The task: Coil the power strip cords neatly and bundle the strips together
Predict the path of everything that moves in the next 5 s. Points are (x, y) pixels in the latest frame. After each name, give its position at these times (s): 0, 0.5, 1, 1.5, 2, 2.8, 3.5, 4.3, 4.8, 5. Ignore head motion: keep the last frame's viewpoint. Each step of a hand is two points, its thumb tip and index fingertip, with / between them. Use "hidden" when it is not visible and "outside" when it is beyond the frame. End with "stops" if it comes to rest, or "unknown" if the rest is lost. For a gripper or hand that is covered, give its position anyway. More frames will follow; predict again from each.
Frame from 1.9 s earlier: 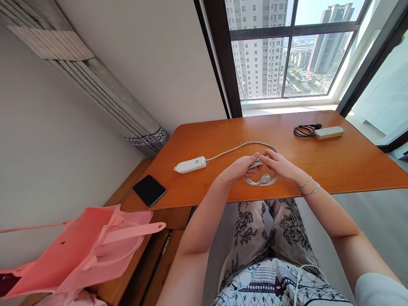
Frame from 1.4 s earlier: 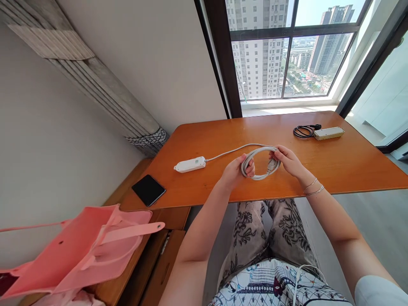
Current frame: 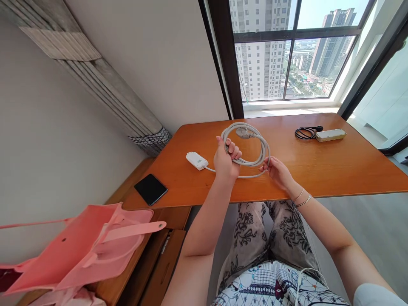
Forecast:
white power strip with white cord: (197, 161) (199, 162) (206, 164) (208, 165) (212, 168) (217, 171) (229, 173) (251, 188) (254, 182) (256, 181)
left hand: (217, 129)/(229, 146) (222, 141)/(234, 153) (237, 149)/(237, 150) (255, 156)/(259, 153) (248, 149)/(242, 148) (255, 149)/(250, 156) (244, 155)/(248, 162) (243, 169)/(238, 158) (247, 186)/(242, 158) (246, 184)/(252, 169)
right hand: (268, 159)/(264, 161) (263, 154)/(261, 156) (268, 145)/(269, 150) (260, 154)/(263, 153) (266, 153)/(263, 156) (265, 155)/(264, 149) (266, 152)/(267, 159) (254, 159)/(254, 161) (254, 168)/(254, 170) (252, 170)/(257, 172)

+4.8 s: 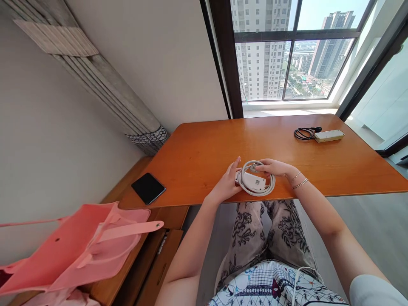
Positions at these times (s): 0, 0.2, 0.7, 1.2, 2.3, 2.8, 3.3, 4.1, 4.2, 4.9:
white power strip with white cord: (253, 182) (256, 180) (256, 180) (255, 175) (268, 161) (325, 160) (334, 159) stops
left hand: (246, 185)/(241, 158) (245, 184)/(251, 168) (243, 184)/(252, 166) (249, 184)/(251, 165) (265, 166)/(266, 168) (257, 169)/(256, 168) (259, 174)/(258, 172) (259, 175)/(259, 173) (259, 175)/(259, 174) (259, 179)/(261, 178)
right hand: (253, 168)/(253, 170) (251, 169)/(256, 171) (258, 177)/(255, 164) (263, 186)/(254, 178) (270, 158)/(276, 153) (325, 155)/(326, 153) (333, 154)/(335, 154) (312, 148)/(314, 138) (296, 151)/(296, 141) (269, 165)/(268, 156)

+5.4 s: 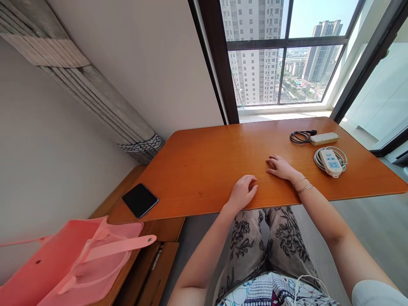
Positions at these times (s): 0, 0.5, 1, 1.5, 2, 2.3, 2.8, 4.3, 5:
white power strip with white cord: (331, 162) (331, 162) (331, 162) (331, 162) (331, 162) (331, 162) (331, 162) (309, 159) (265, 151)
left hand: (255, 185)/(257, 182) (242, 168)/(242, 164) (243, 171)/(243, 167) (243, 172)/(243, 169) (242, 172)/(243, 169) (242, 172)/(243, 169) (242, 173)/(244, 169) (242, 172)/(244, 169) (242, 168)/(242, 164)
right hand: (266, 171)/(265, 162) (266, 170)/(265, 162) (266, 170)/(265, 162) (266, 170)/(265, 163) (266, 170)/(265, 163) (266, 170)/(265, 163) (266, 171)/(265, 163) (308, 168)/(314, 155) (270, 157)/(269, 150)

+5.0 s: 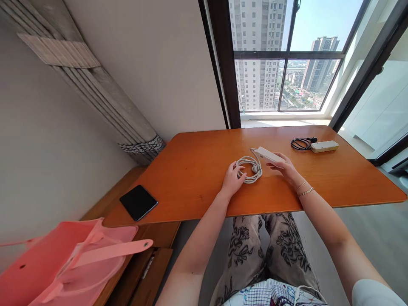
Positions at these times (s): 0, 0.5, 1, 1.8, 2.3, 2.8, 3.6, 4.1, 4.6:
white power strip with white cord: (270, 156) (288, 148) (288, 149) (281, 152) (280, 153) (283, 152) (337, 151) (358, 154) (348, 160)
left hand: (244, 173)/(244, 168) (248, 177)/(247, 174) (247, 163)/(248, 157) (244, 168)/(247, 165) (240, 161)/(241, 160) (234, 155)/(239, 163) (206, 154)/(208, 157) (203, 152)/(208, 156) (205, 153)/(211, 161)
right hand: (273, 162)/(271, 155) (295, 151)/(290, 146) (292, 150)/(288, 148) (285, 153)/(281, 151) (284, 153)/(280, 151) (287, 152)/(283, 150) (341, 155)/(340, 153) (356, 159)/(364, 160) (337, 168)/(349, 162)

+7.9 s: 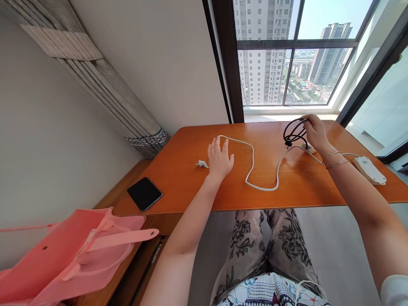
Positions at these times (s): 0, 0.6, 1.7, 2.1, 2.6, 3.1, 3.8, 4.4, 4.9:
white power strip with white cord: (370, 170) (370, 170) (370, 170) (370, 170) (370, 170) (370, 170) (370, 170) (370, 170) (367, 161)
cream power strip with black cord: (310, 150) (296, 156) (295, 158) (294, 159) (297, 160) (300, 166) (302, 162) (347, 149) (359, 163)
left hand: (232, 154)/(227, 140) (270, 159)/(271, 161) (262, 158)/(263, 158) (260, 158)/(262, 161) (262, 172)/(262, 170) (260, 164)/(256, 164) (207, 145)/(206, 146) (224, 160)/(223, 162) (259, 200)/(248, 191)
right hand: (304, 121)/(298, 120) (278, 137)/(272, 135) (291, 146)/(284, 147) (293, 144)/(288, 142) (299, 132)/(305, 132) (270, 138)/(268, 133) (304, 171)/(292, 161) (337, 154)/(342, 141) (349, 164)/(363, 164)

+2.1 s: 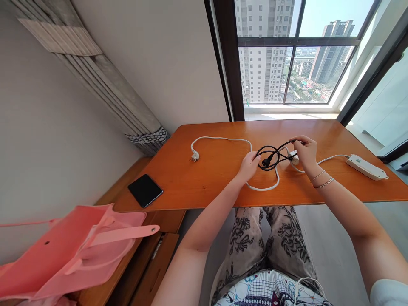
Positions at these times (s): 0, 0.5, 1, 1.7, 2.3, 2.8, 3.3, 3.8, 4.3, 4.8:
white power strip with white cord: (367, 167) (367, 167) (367, 167) (367, 167) (367, 167) (366, 158) (356, 159) (353, 146) (317, 141) (296, 146)
cream power strip with black cord: (294, 156) (296, 158) (300, 163) (302, 159) (346, 146) (358, 161) (363, 161) (359, 150) (316, 146) (302, 149)
left hand: (260, 156)/(262, 158) (262, 170)/(262, 168) (260, 161)/(256, 162) (207, 142)/(206, 143) (224, 158)/(223, 159) (259, 197)/(247, 189) (237, 192)/(229, 178) (216, 150)/(207, 149) (292, 156)/(287, 142) (288, 160)/(286, 157)
right hand: (293, 142)/(288, 140) (299, 129)/(305, 130) (270, 136)/(268, 130) (303, 169)/(291, 159) (337, 152)/(341, 140) (348, 162)/(362, 162) (353, 166)/(363, 163) (352, 153)/(356, 147) (312, 144)/(309, 134) (294, 149)/(296, 138)

